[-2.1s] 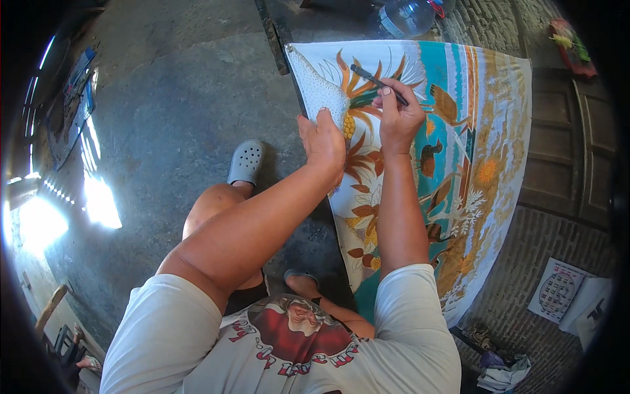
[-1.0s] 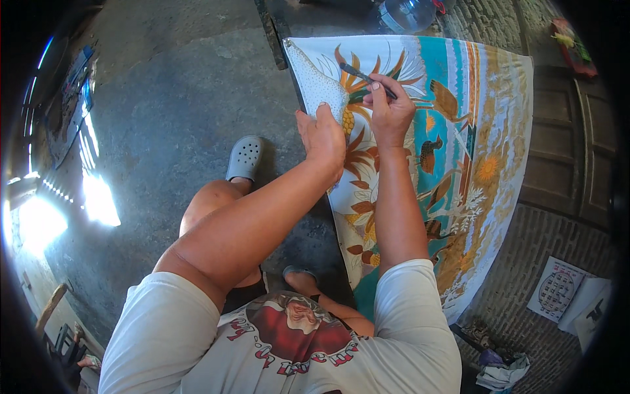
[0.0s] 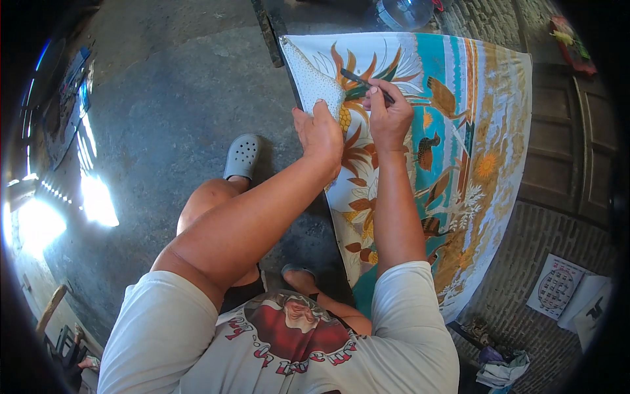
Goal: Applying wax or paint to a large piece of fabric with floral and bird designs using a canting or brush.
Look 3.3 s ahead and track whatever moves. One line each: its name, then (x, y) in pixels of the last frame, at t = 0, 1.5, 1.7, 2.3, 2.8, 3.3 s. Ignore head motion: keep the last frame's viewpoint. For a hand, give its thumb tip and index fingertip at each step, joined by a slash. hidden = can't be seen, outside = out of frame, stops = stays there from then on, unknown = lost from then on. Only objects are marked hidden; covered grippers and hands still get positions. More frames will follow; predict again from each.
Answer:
dark paintbrush: (367, 85) (371, 84) (372, 92) (371, 95) (391, 97) (383, 114)
right hand: (374, 88)/(372, 83) (382, 90)/(377, 86) (380, 95)/(376, 90) (379, 95)/(375, 89) (400, 102)/(396, 95) (387, 113)/(383, 108)

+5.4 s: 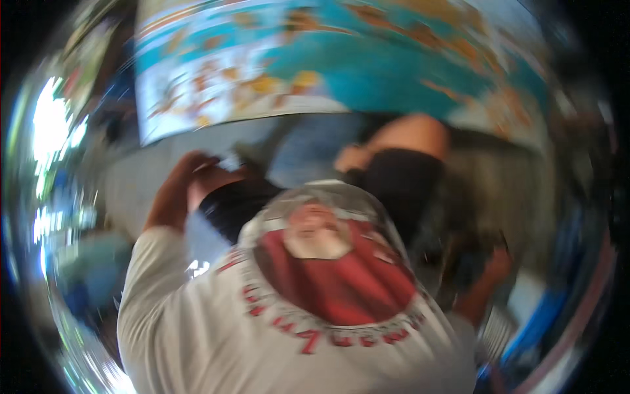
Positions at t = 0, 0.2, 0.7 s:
left hand: (217, 163)/(210, 164) (188, 156)/(179, 153) (194, 150)/(183, 148)
right hand: (495, 252)/(498, 245) (467, 262)/(471, 254) (464, 263)/(462, 261)

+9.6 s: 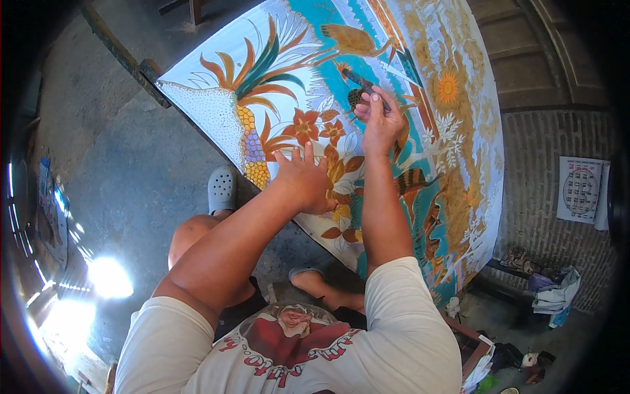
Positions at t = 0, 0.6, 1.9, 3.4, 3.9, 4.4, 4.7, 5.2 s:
dark paintbrush: (367, 88) (376, 86) (373, 91) (384, 166) (439, 262) (411, 309) (411, 308) (413, 304)
right hand: (376, 95)/(376, 88) (383, 92)/(382, 86) (380, 97)/(380, 91) (405, 175)/(400, 167) (456, 271)/(448, 265) (419, 318)/(416, 313) (417, 317)/(416, 312) (417, 312)/(417, 308)

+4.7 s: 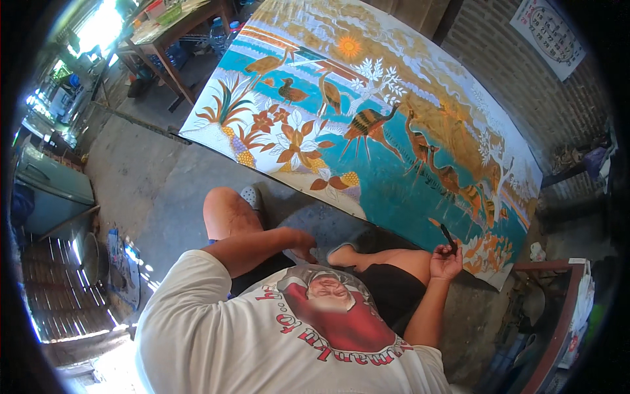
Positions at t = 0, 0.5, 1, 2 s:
left hand: (314, 266)/(310, 247) (306, 262)/(292, 253) (304, 266)/(296, 262) (304, 265)/(290, 259)

